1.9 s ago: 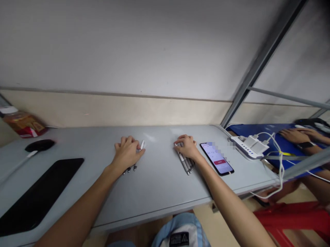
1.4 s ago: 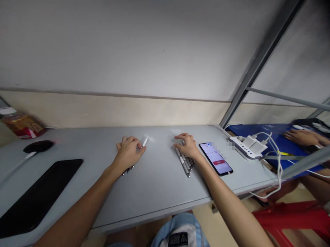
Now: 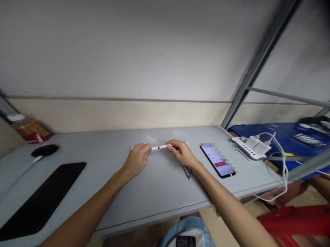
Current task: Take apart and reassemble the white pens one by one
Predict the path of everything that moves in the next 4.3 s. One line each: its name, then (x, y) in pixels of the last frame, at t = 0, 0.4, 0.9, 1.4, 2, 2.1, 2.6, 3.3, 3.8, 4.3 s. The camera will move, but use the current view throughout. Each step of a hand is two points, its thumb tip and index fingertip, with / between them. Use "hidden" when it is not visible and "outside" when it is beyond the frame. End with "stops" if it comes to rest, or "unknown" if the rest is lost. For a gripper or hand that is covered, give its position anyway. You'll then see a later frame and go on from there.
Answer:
left hand: (149, 150)/(149, 155) (152, 150)/(153, 151) (152, 150)/(153, 152) (153, 151)/(153, 153) (150, 150)/(154, 148) (150, 150)/(154, 149) (153, 151)/(154, 154) (149, 146)/(149, 145) (150, 145)/(148, 141) (147, 145)/(147, 149)
right hand: (168, 147)/(165, 148) (167, 148)/(166, 143) (169, 148)/(167, 147) (170, 149)/(167, 148) (180, 144)/(174, 142) (178, 145)/(173, 143) (169, 149)/(164, 146) (172, 142)/(169, 143) (171, 143)/(168, 143) (169, 145)/(165, 149)

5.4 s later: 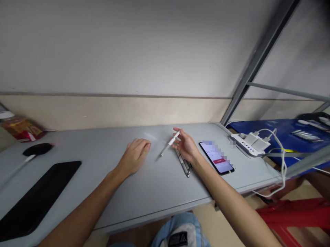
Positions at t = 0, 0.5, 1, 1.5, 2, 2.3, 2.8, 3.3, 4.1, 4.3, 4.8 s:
white pen with grey grip: (170, 144) (184, 149) (184, 149) (184, 147) (177, 150) (176, 159) (180, 166) stops
white pen with grey grip: (126, 171) (126, 171) (132, 151) (134, 152) (135, 153) (137, 152) (138, 152) (145, 147) (159, 145) stops
left hand: (149, 147)/(150, 149) (137, 147)/(133, 145) (134, 149)/(134, 146) (135, 150)/(135, 148) (140, 150)/(137, 147) (141, 150)/(139, 148) (142, 149)/(137, 148) (148, 147)/(146, 147) (152, 149)/(153, 150) (149, 148)/(150, 154) (150, 148)/(150, 152)
right hand: (179, 129)/(174, 130) (187, 129)/(189, 140) (188, 129)/(190, 139) (188, 130)/(190, 139) (174, 136)/(172, 136) (168, 146)/(167, 147) (171, 155)/(171, 150) (166, 146)/(166, 140) (168, 139)/(170, 152) (167, 142)/(170, 153) (165, 147)/(164, 145)

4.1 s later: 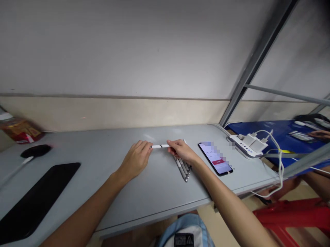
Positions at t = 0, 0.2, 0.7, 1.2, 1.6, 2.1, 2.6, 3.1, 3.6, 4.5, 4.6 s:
left hand: (151, 149)/(153, 151) (148, 149)/(149, 154) (150, 148)/(150, 153) (150, 148)/(150, 149) (149, 149)/(150, 150) (147, 148)/(152, 146) (146, 148)/(150, 147) (145, 146)/(148, 146) (149, 149)/(150, 153) unknown
right hand: (168, 140)/(170, 153) (166, 143)/(170, 154) (164, 148)/(164, 146) (164, 150)/(163, 140) (164, 148)/(161, 146) (171, 145)/(167, 143) (171, 144)/(167, 142) (173, 141)/(169, 138) (165, 147)/(161, 144) (168, 142)/(167, 147) (168, 142)/(166, 147)

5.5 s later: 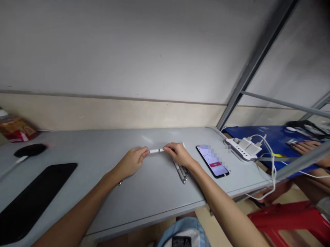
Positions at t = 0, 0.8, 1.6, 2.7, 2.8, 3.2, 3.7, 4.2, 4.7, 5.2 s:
white pen with grey grip: (157, 150) (175, 150) (176, 151) (179, 170) stops
white pen with grey grip: (121, 183) (121, 183) (125, 169) (130, 163) (129, 163) (150, 152) (158, 148) stops
left hand: (148, 152)/(146, 159) (141, 146)/(140, 148) (132, 152)/(130, 150) (136, 152)/(133, 149) (135, 152)/(133, 149) (149, 153)/(148, 150) (151, 156)/(152, 153) (147, 152)/(149, 156) (149, 152)/(149, 158) (152, 155)/(153, 155)
right hand: (164, 149)/(162, 152) (176, 134)/(175, 133) (175, 135)/(174, 134) (165, 162)/(164, 149) (165, 160)/(164, 149) (160, 152)/(160, 145) (162, 146)/(164, 154) (163, 146)/(166, 158) (162, 151)/(159, 148) (163, 153)/(159, 150)

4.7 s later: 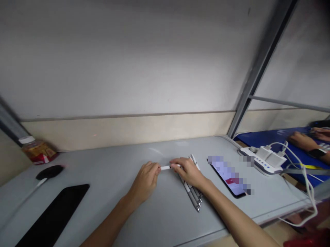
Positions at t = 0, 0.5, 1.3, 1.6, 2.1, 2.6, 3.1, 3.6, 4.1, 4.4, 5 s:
left hand: (159, 169)/(160, 175) (162, 172)/(164, 172) (162, 172)/(161, 178) (165, 174)/(167, 172) (159, 167)/(163, 165) (159, 168)/(163, 166) (163, 172)/(164, 176) (162, 169)/(161, 171) (161, 169)/(161, 173) (162, 170)/(163, 172) (164, 174)/(163, 176)
right hand: (172, 168)/(169, 164) (173, 170)/(169, 166) (172, 172)/(166, 172) (178, 170)/(170, 169) (180, 157)/(179, 154) (177, 163)/(174, 162) (169, 172)/(165, 170) (169, 171)/(167, 169) (170, 170)/(167, 170) (170, 171)/(167, 170) (168, 174)/(166, 173)

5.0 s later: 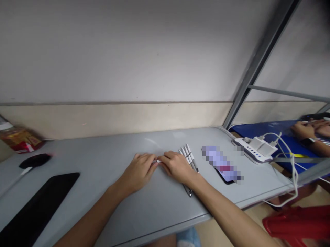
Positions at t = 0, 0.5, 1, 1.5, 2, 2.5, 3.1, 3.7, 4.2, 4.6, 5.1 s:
white pen with grey grip: (158, 161) (160, 163) (181, 152) (184, 152) stops
left hand: (157, 162)/(156, 165) (151, 164)/(153, 169) (150, 159)/(153, 158) (145, 157)/(148, 154) (141, 152)/(141, 148) (141, 152)/(140, 149) (142, 152)/(137, 148) (144, 153)/(138, 150) stops
right hand: (160, 163)/(159, 161) (159, 166)/(157, 165) (181, 137)/(176, 138) (184, 136)/(182, 134) (184, 136)/(182, 135) (185, 136)/(183, 134) (184, 137)/(182, 135) (185, 136)/(182, 135) (185, 136)/(183, 133) stops

